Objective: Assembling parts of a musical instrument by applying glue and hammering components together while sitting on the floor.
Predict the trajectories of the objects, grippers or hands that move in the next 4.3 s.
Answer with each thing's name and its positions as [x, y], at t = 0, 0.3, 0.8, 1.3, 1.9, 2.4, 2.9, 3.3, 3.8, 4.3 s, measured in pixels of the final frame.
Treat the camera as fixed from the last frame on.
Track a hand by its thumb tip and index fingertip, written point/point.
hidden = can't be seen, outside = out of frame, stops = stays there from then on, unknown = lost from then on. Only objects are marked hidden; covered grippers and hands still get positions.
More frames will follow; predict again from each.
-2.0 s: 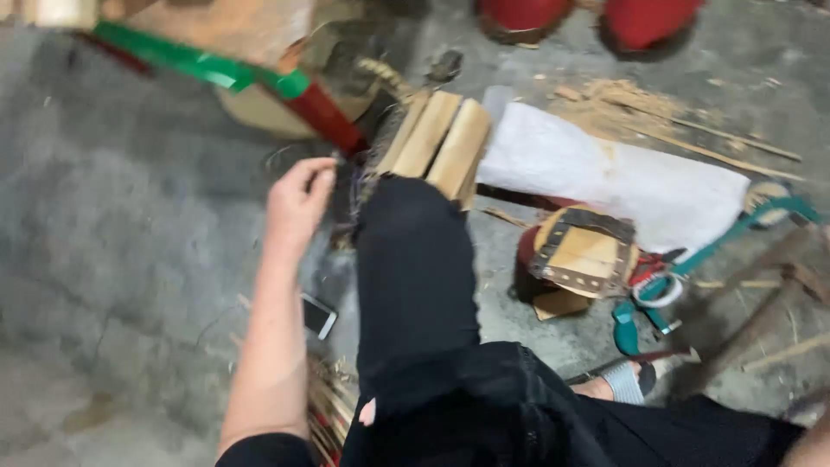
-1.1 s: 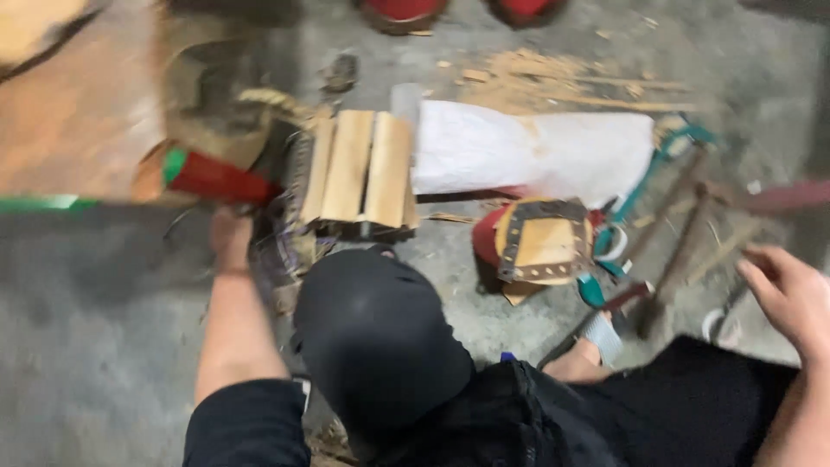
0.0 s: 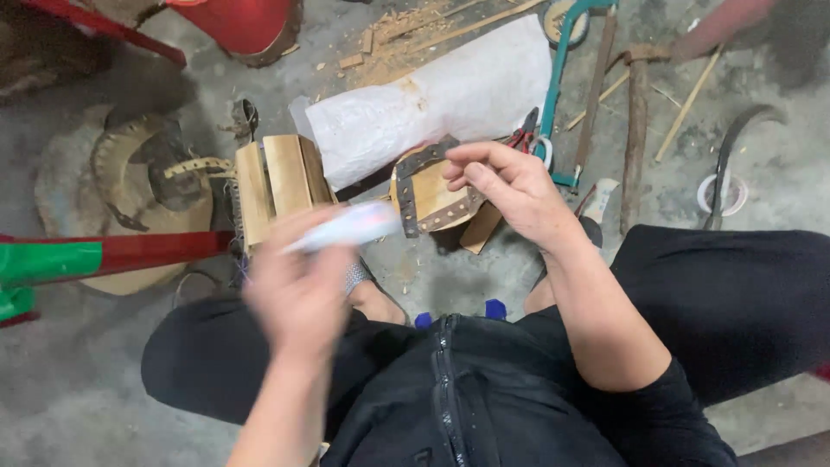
small white glue bottle: [350, 227] [492, 173] [539, 164] [515, 174] [496, 183] [510, 180] [503, 187] [498, 185] [490, 188] [488, 189]
left hand: [337, 233]/[311, 222] [493, 181]/[487, 156] [472, 209]/[449, 180] [467, 197]/[457, 178] [475, 204]/[464, 180] [473, 211]/[454, 198] [469, 205]/[456, 201] [470, 204]/[458, 195] stops
right hand: [470, 168]/[450, 156] [510, 161]/[492, 154] [554, 161]/[549, 154] [529, 170]/[523, 162] [509, 180]/[504, 173] [506, 189]/[514, 172] [500, 190]/[498, 174] [500, 187]/[496, 177] [489, 189]/[489, 181] [489, 189]/[489, 182]

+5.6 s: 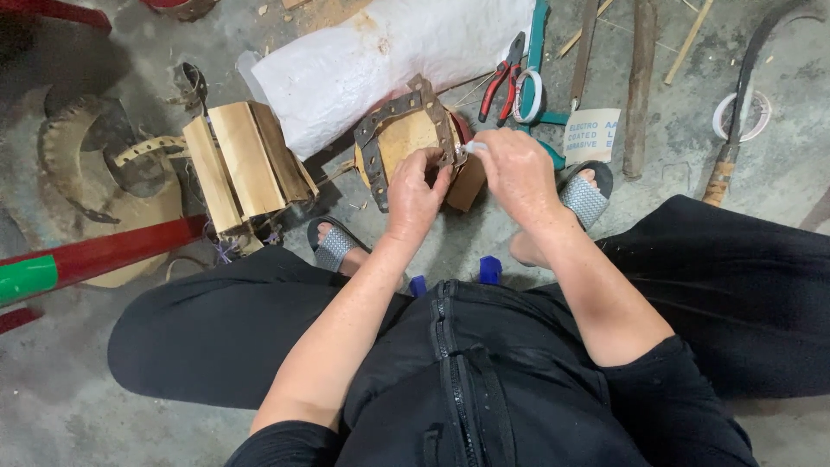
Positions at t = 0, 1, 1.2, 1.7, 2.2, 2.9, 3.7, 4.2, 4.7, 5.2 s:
small white glue bottle: [473, 148] [478, 134] [466, 138] [463, 135] [474, 128] [503, 185] [516, 179] stops
wooden-handled claw hammer: [639, 73] [639, 73] [639, 73] [639, 73] [639, 73] [639, 73] [639, 73] [637, 5] [215, 32] [104, 209]
left hand: [452, 170]/[441, 154] [459, 172]/[449, 155] [459, 172]/[449, 153] [461, 171]/[459, 147] [448, 175]/[455, 144] [449, 177]/[453, 139] [444, 166]/[455, 136] [445, 168]/[456, 139] [454, 170]/[460, 143] [462, 171]/[462, 147]
right hand: [470, 151]/[474, 143] [490, 136]/[481, 128] [476, 140]/[469, 130] [474, 138]/[467, 130] [487, 128]/[478, 121] [512, 178]/[510, 180] [622, 72]/[656, 57] [652, 61]/[675, 55] [640, 50]/[660, 36] [553, 165]/[554, 120]

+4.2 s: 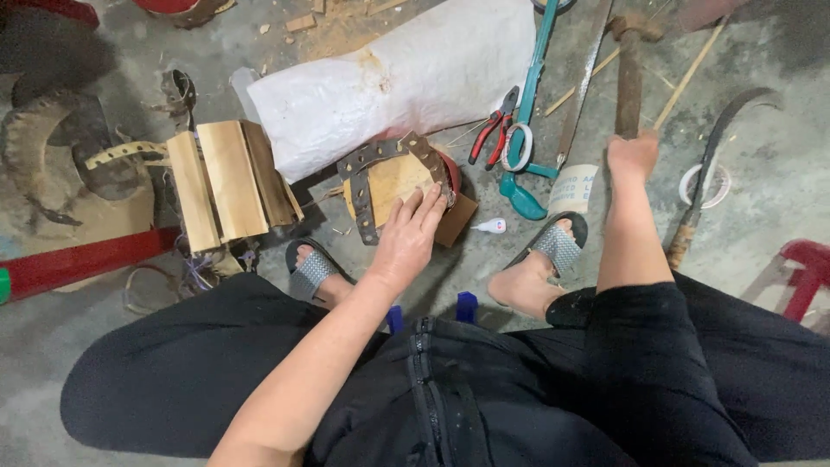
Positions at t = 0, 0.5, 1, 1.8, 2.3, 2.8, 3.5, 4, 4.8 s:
wooden-handled claw hammer: [628, 117] [505, 274] [412, 298] [474, 267] [495, 255] [500, 253] [509, 249] [520, 244] [535, 235]
right hand: [618, 137]/[638, 134] [628, 159]/[647, 151] [536, 238]/[541, 197] [541, 237]/[535, 199] stops

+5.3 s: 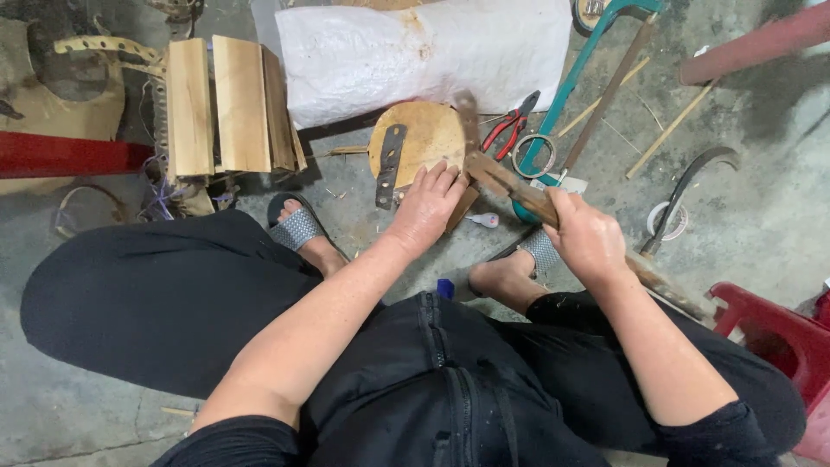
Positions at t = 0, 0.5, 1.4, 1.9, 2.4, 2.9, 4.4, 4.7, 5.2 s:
wooden-handled claw hammer: [560, 218] [564, 174] [541, 205] stops
dark perforated leather strip: [389, 166] [389, 166] [389, 166] [389, 166] [389, 166] [389, 166] [397, 148] [397, 148] [387, 145]
left hand: [451, 196]/[466, 175] [450, 190]/[468, 171] [454, 193]/[469, 173] [456, 192]/[471, 172] [456, 191]/[470, 172] [457, 200]/[469, 167] [401, 170]/[381, 122] [395, 165]/[386, 133] [384, 147]/[372, 124]
right hand: [548, 227]/[552, 193] [552, 184]/[574, 174] [471, 122]/[464, 100] [467, 124]/[459, 90] [463, 127]/[456, 86] [500, 131]/[509, 96] [500, 148]/[508, 114] [507, 152]/[513, 122] [505, 154]/[511, 125]

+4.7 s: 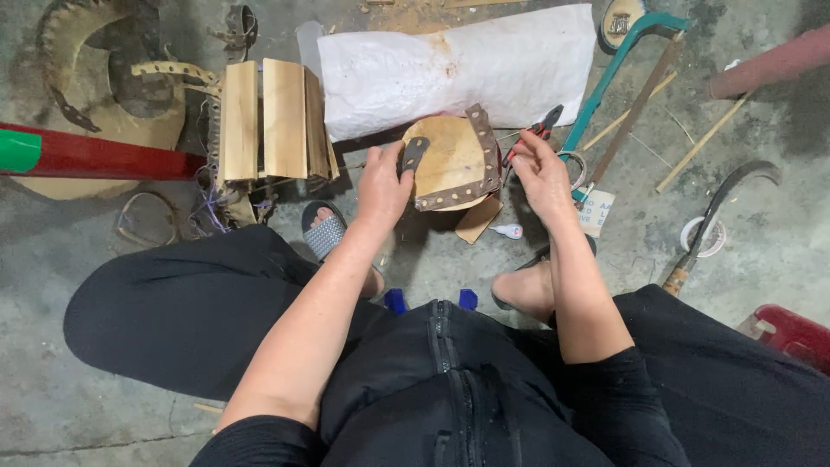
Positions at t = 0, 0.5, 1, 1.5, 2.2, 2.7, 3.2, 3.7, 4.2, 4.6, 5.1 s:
small white glue bottle: [508, 231] [508, 231] [508, 231] [508, 231] [508, 231] [505, 225] [525, 127] [430, 112] [426, 116] [440, 108] [530, 116]
left hand: [409, 173]/[401, 144] [398, 156]/[388, 136] [407, 164]/[392, 139] [406, 164]/[392, 129] [404, 164]/[391, 129] [410, 167]/[398, 131] [408, 164]/[400, 131] [401, 170]/[399, 133] [404, 168]/[401, 132] [404, 166]/[402, 130] [408, 165]/[410, 131]
right hand: [518, 160]/[524, 132] [516, 162]/[521, 134] [516, 164]/[521, 139] [515, 168]/[519, 144] [519, 215]/[521, 208] [516, 229]/[521, 223] [543, 136]/[540, 123] [439, 118]/[447, 107] [435, 121]/[443, 113] [444, 116]/[452, 106] [536, 124]/[537, 121]

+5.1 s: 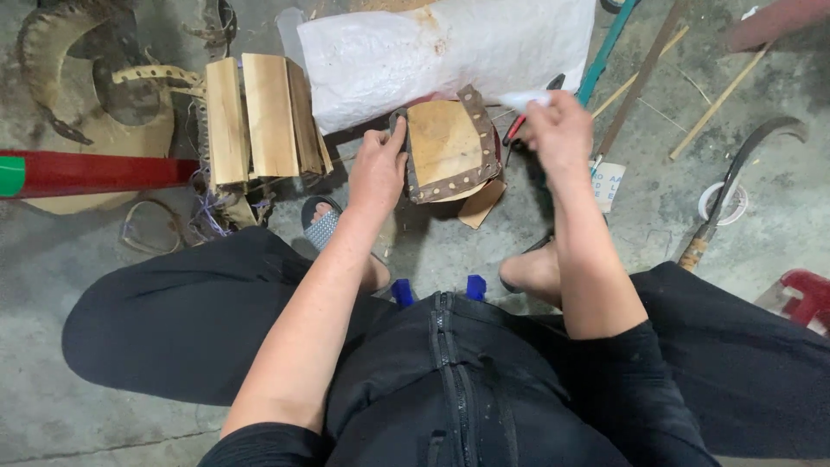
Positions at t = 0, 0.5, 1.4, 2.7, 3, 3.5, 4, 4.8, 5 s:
small white glue bottle: [525, 100] [591, 160] [566, 162] stops
wooden-handled claw hammer: [539, 175] [539, 175] [550, 176] [452, 152] [460, 149] [439, 150] [443, 142] [445, 159] [446, 150]
left hand: [404, 156]/[403, 121] [409, 160]/[407, 132] [410, 154]/[401, 147] [420, 169]/[406, 147] [419, 168]/[408, 159] [414, 165]/[410, 164] stops
right hand: [535, 104]/[536, 101] [586, 165]/[584, 168] [546, 179]/[563, 168] [460, 145]/[471, 128] [462, 144]/[470, 130] [459, 151]/[467, 127] [468, 141]/[473, 118] [451, 155]/[460, 138] [461, 147]/[469, 129]

